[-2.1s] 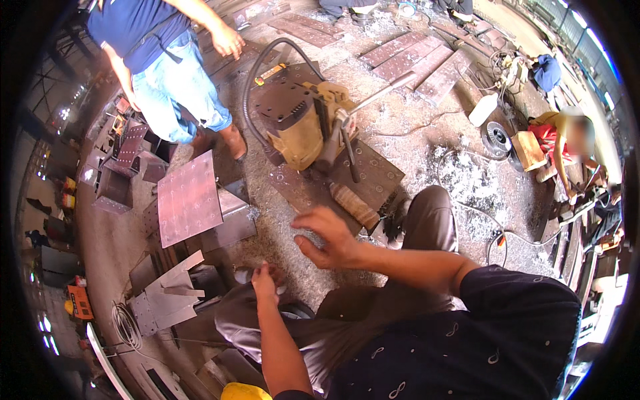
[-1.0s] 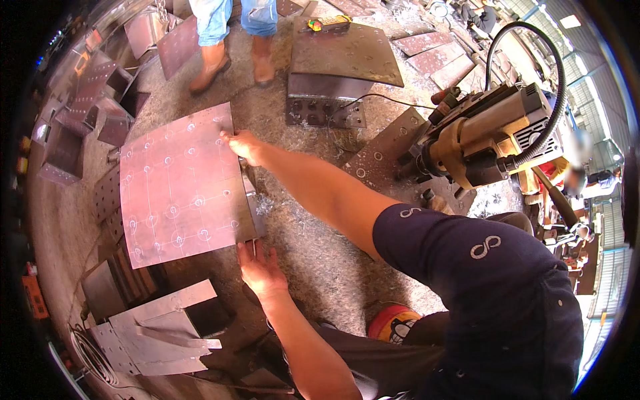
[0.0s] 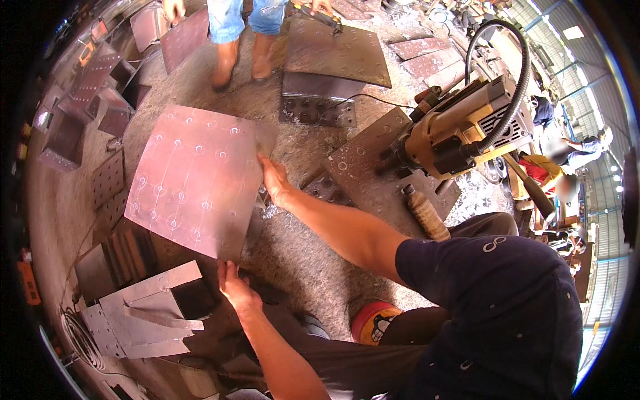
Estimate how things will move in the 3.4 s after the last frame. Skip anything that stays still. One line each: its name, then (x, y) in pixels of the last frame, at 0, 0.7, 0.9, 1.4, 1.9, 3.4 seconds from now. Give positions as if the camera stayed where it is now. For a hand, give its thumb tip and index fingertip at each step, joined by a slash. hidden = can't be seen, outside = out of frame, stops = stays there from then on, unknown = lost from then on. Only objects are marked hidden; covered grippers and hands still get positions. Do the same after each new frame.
square steel plate with chalk circles: (200, 182) (236, 179) (250, 171) (247, 174) (252, 189) (258, 201)
left hand: (229, 264)/(221, 259) (215, 275)/(208, 270) (208, 270)/(202, 264) (208, 252)/(214, 245) (222, 273)/(229, 265) (233, 276)/(237, 269)
right hand: (258, 154)/(251, 161) (288, 202)/(282, 202) (291, 211)/(287, 206) (279, 212)/(282, 208) (294, 222)/(293, 218) (304, 229)/(296, 236)

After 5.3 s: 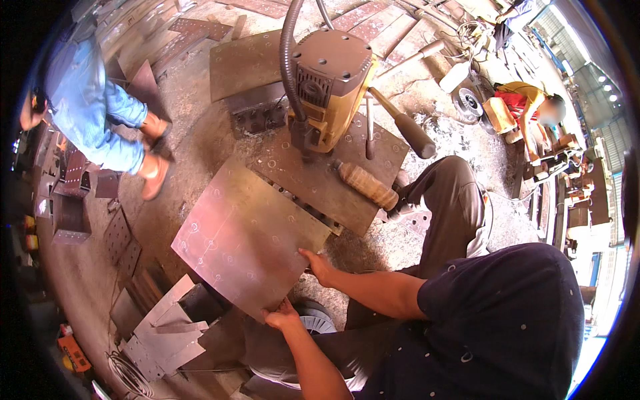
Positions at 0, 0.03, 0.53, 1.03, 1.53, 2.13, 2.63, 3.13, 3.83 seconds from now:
left hand: (258, 307)/(263, 295) (257, 308)/(263, 295) (328, 278)/(324, 276) (332, 282)/(337, 287) (344, 279)/(344, 279) outside/(291, 394) (312, 289)/(316, 282) (255, 349)/(263, 341) outside/(255, 398)
right hand: (301, 248)/(300, 253) (299, 249)/(299, 253) (342, 246)/(340, 244) (364, 255)/(362, 245) (441, 117)/(437, 110) (480, 119)/(478, 113) (486, 203)/(483, 197) (501, 241)/(503, 236) (472, 193)/(470, 188)

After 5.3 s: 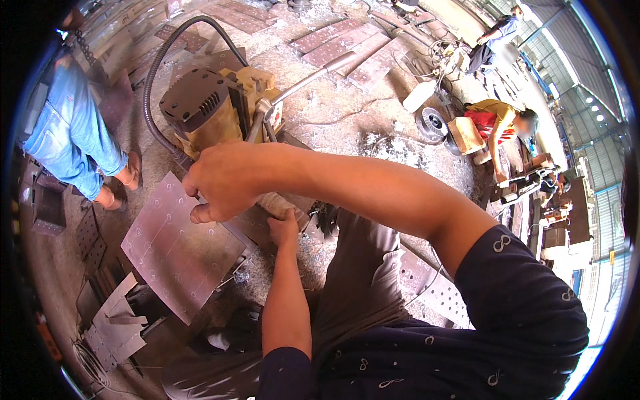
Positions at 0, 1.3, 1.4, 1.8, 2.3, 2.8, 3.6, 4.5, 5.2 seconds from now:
plastic bottle of brownish liquid: (280, 207) (193, 240) (194, 241) (195, 240) (195, 239) (195, 240) (194, 243) stops
yellow magnetic drill press: (220, 115) (218, 117) (217, 118) (210, 119) (210, 119) (207, 122) (211, 117) (217, 118) (203, 116)
left hand: (291, 208)/(274, 218) (199, 273)/(176, 260) (199, 272)/(177, 259) (201, 269)/(176, 255) (204, 270)/(178, 255) (203, 271)/(178, 256) (185, 263)/(167, 259) (177, 278)/(162, 275) (239, 283)/(224, 276)
right hand: (202, 220)/(203, 194) (216, 219)/(224, 193) (216, 218)/(224, 194) (216, 220)/(223, 195) (219, 219)/(226, 195) (218, 223)/(224, 198) (215, 224)/(221, 199) (320, 34)/(317, 15) (280, 158)/(284, 117)

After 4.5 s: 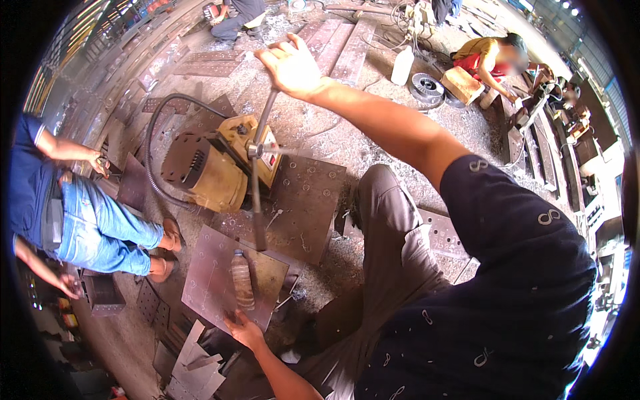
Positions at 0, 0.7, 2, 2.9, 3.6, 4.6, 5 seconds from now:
yellow magnetic drill press: (220, 170) (212, 170) (223, 179) (214, 186) (216, 192) stops
left hand: (236, 310)/(223, 311) (292, 297)/(278, 296) (201, 150)/(155, 154) (182, 173)/(146, 168) (198, 178)/(156, 181) stops
right hand: (268, 67)/(257, 53) (292, 179)/(280, 143) (287, 112)/(287, 111) (281, 143)/(286, 110) (289, 123)/(274, 115) (267, 125)/(267, 100) (248, 135)/(274, 129)

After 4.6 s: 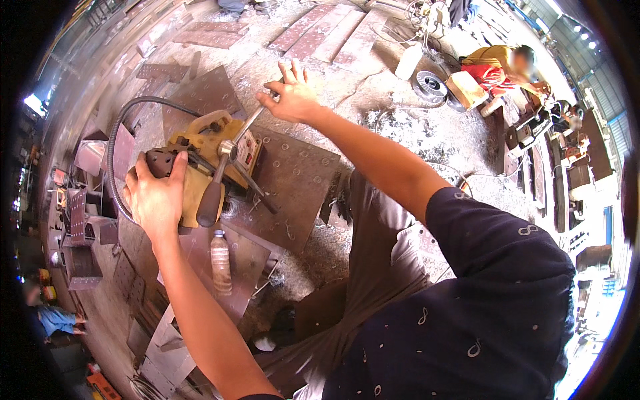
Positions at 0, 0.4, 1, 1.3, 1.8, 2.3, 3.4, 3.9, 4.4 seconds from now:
yellow magnetic drill press: (202, 170) (203, 172) (202, 170) (203, 170) (201, 170) (202, 169) (183, 180) (186, 187) (187, 186)
left hand: (180, 157)/(137, 156) (181, 160)/(138, 158) (181, 157)/(140, 155) (181, 157)/(140, 154) (182, 157)/(141, 155) (181, 156)/(141, 153) (167, 254)/(166, 248) (230, 279)/(212, 270) (228, 283)/(207, 272)
right hand: (263, 103)/(266, 76) (241, 111)/(269, 108) (236, 115)/(250, 114) (237, 115)/(251, 113) (237, 113)/(245, 116) (238, 113)/(245, 115) (226, 272)/(231, 238) (230, 260)/(243, 229) (232, 260)/(242, 230)

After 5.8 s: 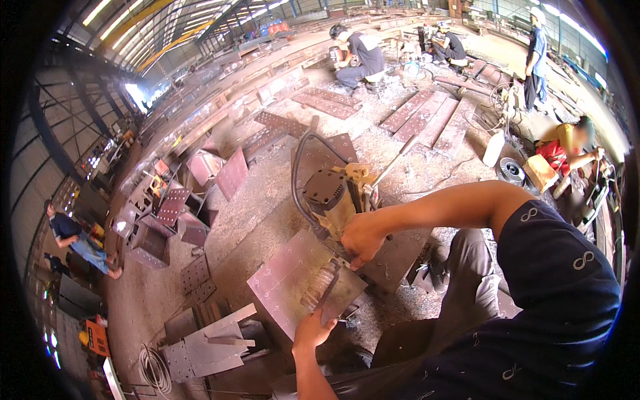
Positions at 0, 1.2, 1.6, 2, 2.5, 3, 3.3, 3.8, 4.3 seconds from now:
yellow magnetic drill press: (338, 200) (335, 210) (334, 210) (334, 209) (340, 204) (347, 197) (350, 194) (350, 194) (341, 191)
left hand: (336, 319)/(320, 308) (330, 315)/(317, 306) (331, 316)/(317, 306) (332, 317)/(316, 308) (328, 317)/(314, 307) (320, 327)/(306, 318) (304, 298)/(295, 290) (286, 209)/(269, 215) (261, 199)/(264, 197)
right hand: (353, 269)/(364, 253) (355, 267)/(361, 252) (354, 268)/(360, 253) (354, 269)/(361, 253) (354, 260)/(357, 248) (389, 178)/(384, 158) (383, 220)/(374, 198) (385, 215)/(374, 204) (405, 211)/(404, 210)

